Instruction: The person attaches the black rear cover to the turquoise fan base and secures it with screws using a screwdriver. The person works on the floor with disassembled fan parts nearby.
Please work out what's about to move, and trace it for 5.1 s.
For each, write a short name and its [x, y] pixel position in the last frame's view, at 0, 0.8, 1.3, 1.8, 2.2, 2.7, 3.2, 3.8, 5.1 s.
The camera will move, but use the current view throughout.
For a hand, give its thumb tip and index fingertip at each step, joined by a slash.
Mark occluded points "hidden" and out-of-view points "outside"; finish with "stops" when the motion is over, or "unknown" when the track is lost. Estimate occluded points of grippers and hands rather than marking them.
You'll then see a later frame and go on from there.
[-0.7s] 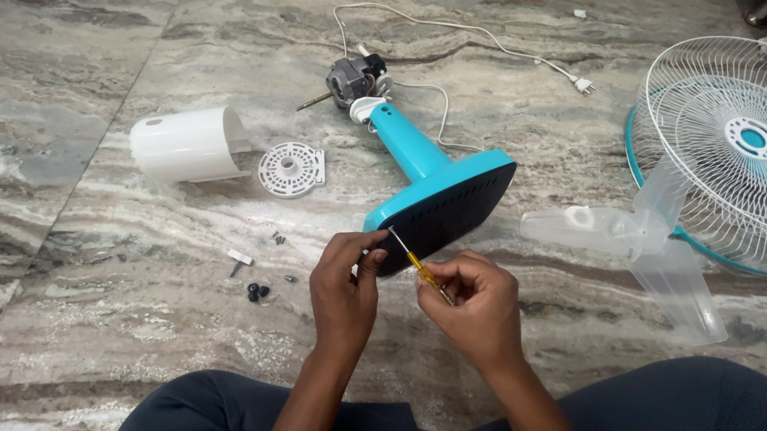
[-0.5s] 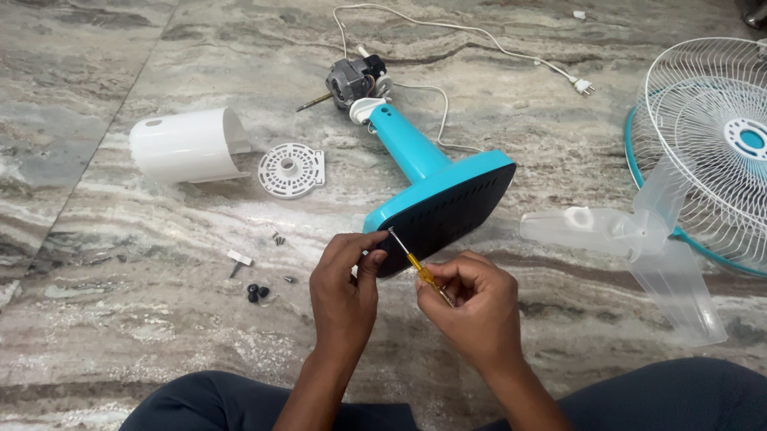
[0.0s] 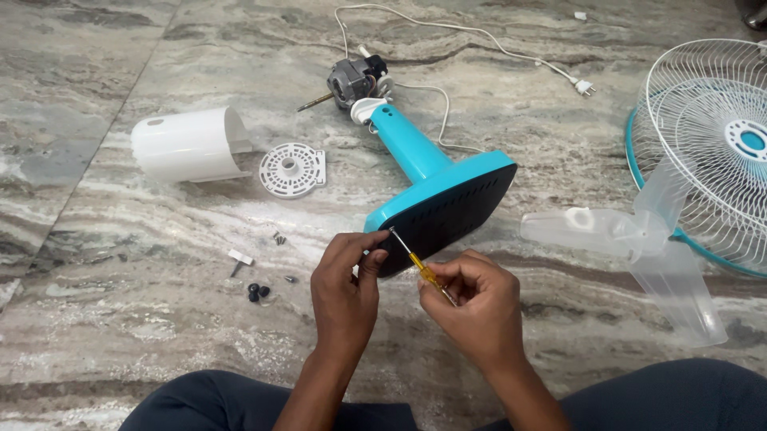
yellow-handled screwdriver: [424, 269] [432, 268] [426, 271] [426, 273] [426, 273] [427, 264] [430, 247] [419, 241] [448, 272]
small silver screw: [392, 230] [392, 230] [393, 231] [394, 232] [395, 233] [395, 231] [394, 231] hidden [412, 270]
left hand: [383, 248]/[384, 231] [385, 249]/[386, 232] [386, 251]/[386, 234] [386, 251]/[387, 234] [386, 251]/[389, 235] [387, 251]/[387, 234] [386, 251]/[386, 236] [382, 254]/[386, 238] [403, 269]/[405, 253]
right hand: [424, 282]/[429, 269] [430, 273]/[432, 264] [421, 276]/[429, 256] [418, 273]/[426, 258] [410, 273]/[424, 244] [413, 269]/[427, 245] [404, 233]/[410, 223] [396, 234]/[401, 225] [420, 275]/[422, 265]

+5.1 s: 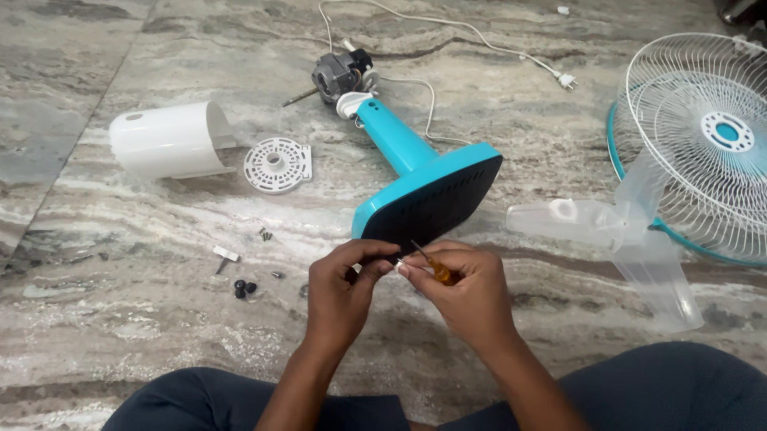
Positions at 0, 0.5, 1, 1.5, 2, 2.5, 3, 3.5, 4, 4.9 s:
yellow-handled screwdriver: [435, 265] [434, 263] [435, 248] [436, 245] [435, 247] [428, 251] [420, 242] [418, 234] stops
small silver screw: [399, 263] [399, 262] [399, 262] [399, 261] [400, 253] [393, 245] hidden hidden hidden [384, 231]
black rubber foot: [393, 257] [396, 255] [398, 257] [403, 256] [402, 250] [393, 242] [384, 229] stops
left hand: [390, 263]/[392, 246] [393, 260]/[393, 244] [394, 262]/[397, 247] [396, 262]/[399, 247] [395, 256]/[397, 241] [387, 251]/[383, 236] [376, 241]/[374, 227] [378, 232]/[376, 219] [378, 233]/[354, 193] [378, 235]/[365, 197]
right hand: [407, 268]/[409, 258] [402, 267]/[406, 256] [402, 264]/[405, 247] [404, 261]/[409, 254] [405, 261]/[406, 245] [402, 255]/[401, 242] [392, 242]/[392, 228] [393, 234]/[394, 224] stops

